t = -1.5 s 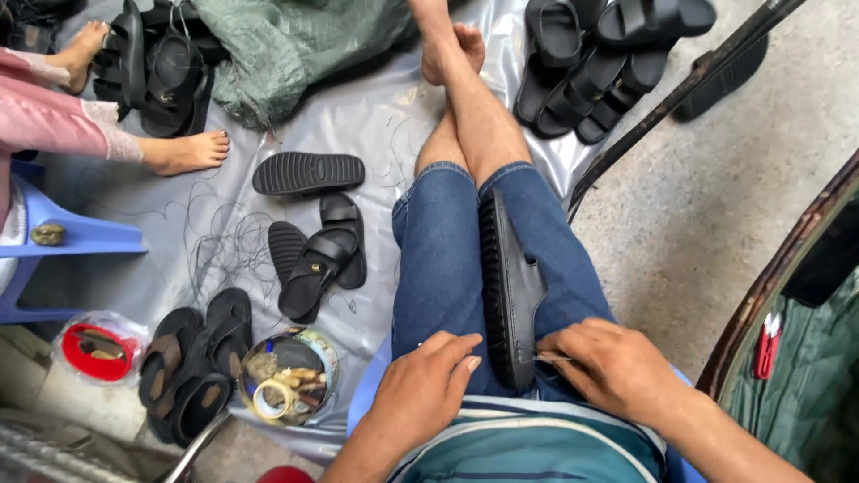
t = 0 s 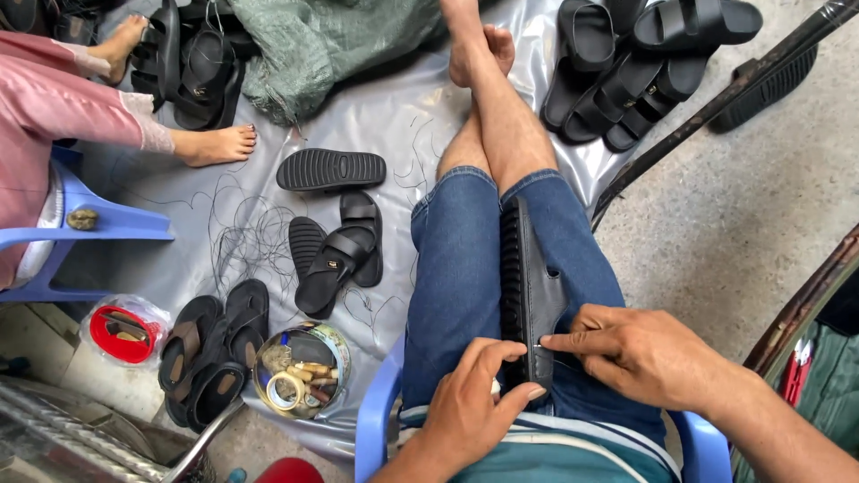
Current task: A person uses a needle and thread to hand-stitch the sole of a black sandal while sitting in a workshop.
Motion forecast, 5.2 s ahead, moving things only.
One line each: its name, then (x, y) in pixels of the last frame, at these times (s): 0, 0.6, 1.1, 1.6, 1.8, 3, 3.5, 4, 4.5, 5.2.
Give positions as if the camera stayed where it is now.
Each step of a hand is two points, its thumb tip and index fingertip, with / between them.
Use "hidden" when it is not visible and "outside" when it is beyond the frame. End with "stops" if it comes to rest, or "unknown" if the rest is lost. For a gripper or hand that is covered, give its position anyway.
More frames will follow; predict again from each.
black slide sandal with ridged sole: (532, 298) (529, 297) (527, 295) (530, 299) (528, 297) (533, 301) (533, 315) (547, 354) (545, 338) (540, 335)
metal sewing needle with thread: (540, 345) hidden hidden (528, 346) (524, 344) (569, 332) (838, 264) (560, 418) (561, 396) (541, 385)
left hand: (536, 389)/(523, 348) (530, 388)/(520, 354) (530, 386)/(523, 355) (477, 381)/(485, 385) (505, 363)/(533, 355) (532, 377)/(536, 369) (520, 408)/(532, 401) (499, 455)/(512, 447) (526, 428)/(526, 371) (517, 418)/(510, 378)
right hand: (586, 356)/(540, 341) (585, 361)/(537, 341) (567, 357)/(534, 343) (576, 360)/(542, 344) (575, 362)/(540, 343) (565, 354)/(581, 368) (832, 262)/(829, 258) (563, 425)/(564, 418) (564, 400)/(561, 390) (594, 407)/(547, 382)

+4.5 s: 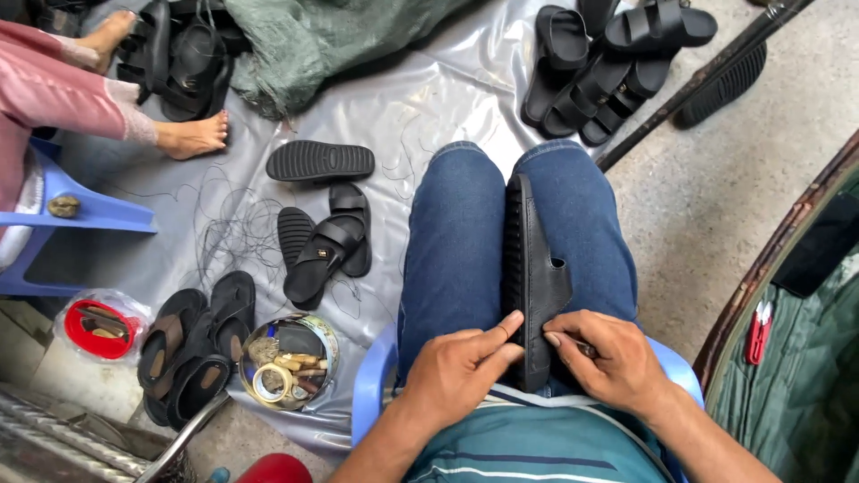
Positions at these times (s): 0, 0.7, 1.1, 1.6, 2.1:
metal sewing needle with thread: (550, 335) (532, 325) (531, 319) hidden hidden
left hand: (520, 362)/(518, 313) (511, 350)/(505, 314) (528, 356)/(513, 325) (526, 353)/(514, 329) (521, 354)/(516, 332)
right hand: (554, 337)/(550, 331) (581, 340)/(538, 320) (582, 335)/(535, 316) (577, 348)/(537, 316) (565, 334)/(534, 317)

